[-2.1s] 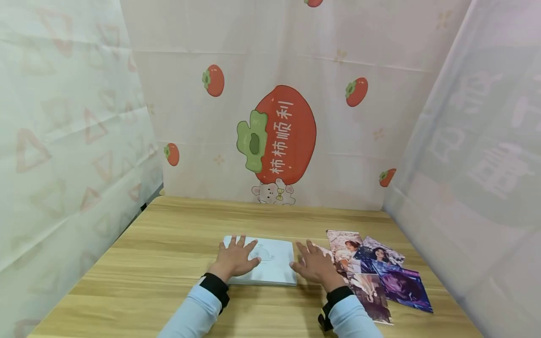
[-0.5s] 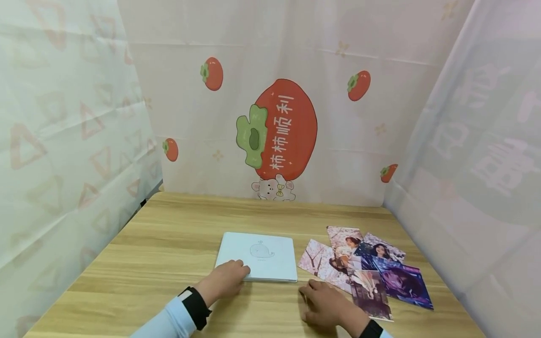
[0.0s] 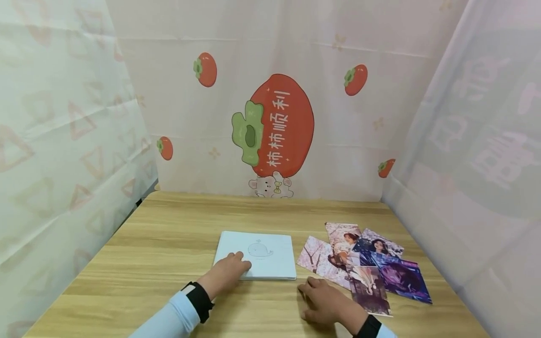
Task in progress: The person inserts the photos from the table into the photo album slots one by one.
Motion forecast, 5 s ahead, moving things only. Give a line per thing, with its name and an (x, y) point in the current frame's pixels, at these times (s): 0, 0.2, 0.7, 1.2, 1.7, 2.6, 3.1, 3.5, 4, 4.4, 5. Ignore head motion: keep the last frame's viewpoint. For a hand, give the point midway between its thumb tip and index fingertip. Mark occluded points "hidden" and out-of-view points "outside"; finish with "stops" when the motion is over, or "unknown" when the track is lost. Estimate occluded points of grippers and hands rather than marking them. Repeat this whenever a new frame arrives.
light blue photo album: (256, 254) (256, 254) (256, 255) (256, 255) (256, 255) (251, 254) (248, 254) (234, 250) (224, 252) (225, 255) (221, 255)
left hand: (239, 274) (238, 273) (237, 274) (236, 274) (234, 268) (226, 253) (215, 248) (197, 237) (176, 247) (175, 259) (149, 255)

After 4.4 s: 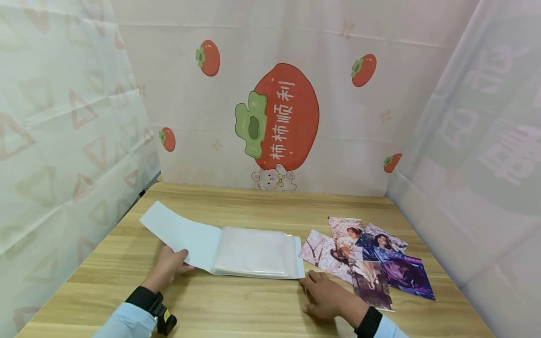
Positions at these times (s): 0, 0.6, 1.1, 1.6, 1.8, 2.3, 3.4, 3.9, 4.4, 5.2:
left hand: (177, 250) (152, 246) (168, 245) (190, 267) (196, 264) (197, 266) (205, 264) stops
right hand: (297, 298) (298, 301) (298, 300) (297, 300) (297, 300) (298, 300) (278, 287) (310, 253) (371, 272) (375, 289)

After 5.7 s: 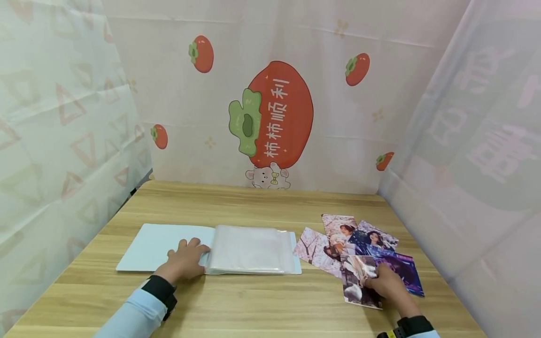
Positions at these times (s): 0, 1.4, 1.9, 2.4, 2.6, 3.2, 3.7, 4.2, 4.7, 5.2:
dark photo of woman in white dress: (361, 281) (306, 244) (280, 241) (259, 239) (254, 238) (250, 241) (253, 258) (254, 266) (251, 248) (243, 243)
left hand: (201, 263) (205, 251) (214, 247) (228, 247) (231, 247) (229, 255) (234, 256) (235, 257) (223, 251) (218, 245)
right hand: (367, 282) (318, 244) (288, 240) (267, 238) (262, 236) (259, 239) (269, 225) (261, 246) (264, 235) (269, 235)

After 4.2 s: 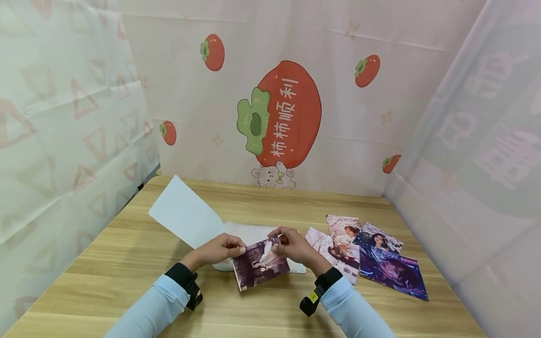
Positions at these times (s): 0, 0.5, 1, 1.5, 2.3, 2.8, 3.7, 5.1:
dark photo of woman in white dress: (260, 263) (257, 246) (250, 241) (229, 238) (200, 239) (198, 239) (215, 240) (241, 247)
left hand: (241, 254) (229, 247) (224, 242) (204, 239) (175, 237) (175, 236) (192, 236) (215, 243)
right hand: (266, 244) (269, 234) (275, 234) (281, 277) (280, 280) stops

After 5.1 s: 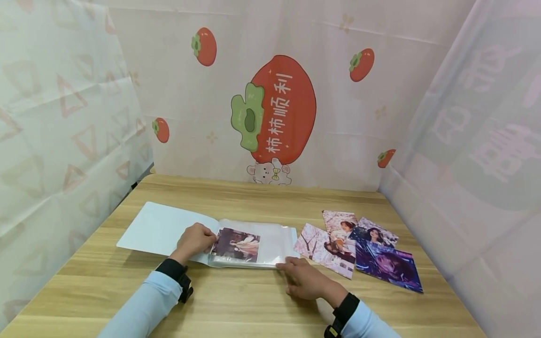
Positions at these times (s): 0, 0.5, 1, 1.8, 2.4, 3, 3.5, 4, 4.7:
dark photo of woman in white dress: (237, 245) (242, 246) (243, 246) (242, 248) (242, 249) (239, 241) (236, 235) (226, 224) (200, 219)
left hand: (210, 242) (216, 246) (217, 241) (222, 262) (220, 258) (215, 252) (213, 251) (202, 248) (190, 244)

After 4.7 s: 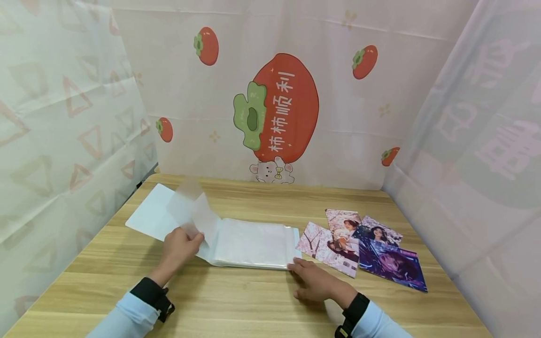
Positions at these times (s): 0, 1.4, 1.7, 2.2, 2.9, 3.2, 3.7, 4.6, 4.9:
dark photo of woman in white dress: (203, 218) (193, 230) (194, 234) stops
left hand: (193, 243) (160, 237) (171, 249) (178, 258) (177, 258) (178, 257) (180, 257) (185, 255) (186, 255)

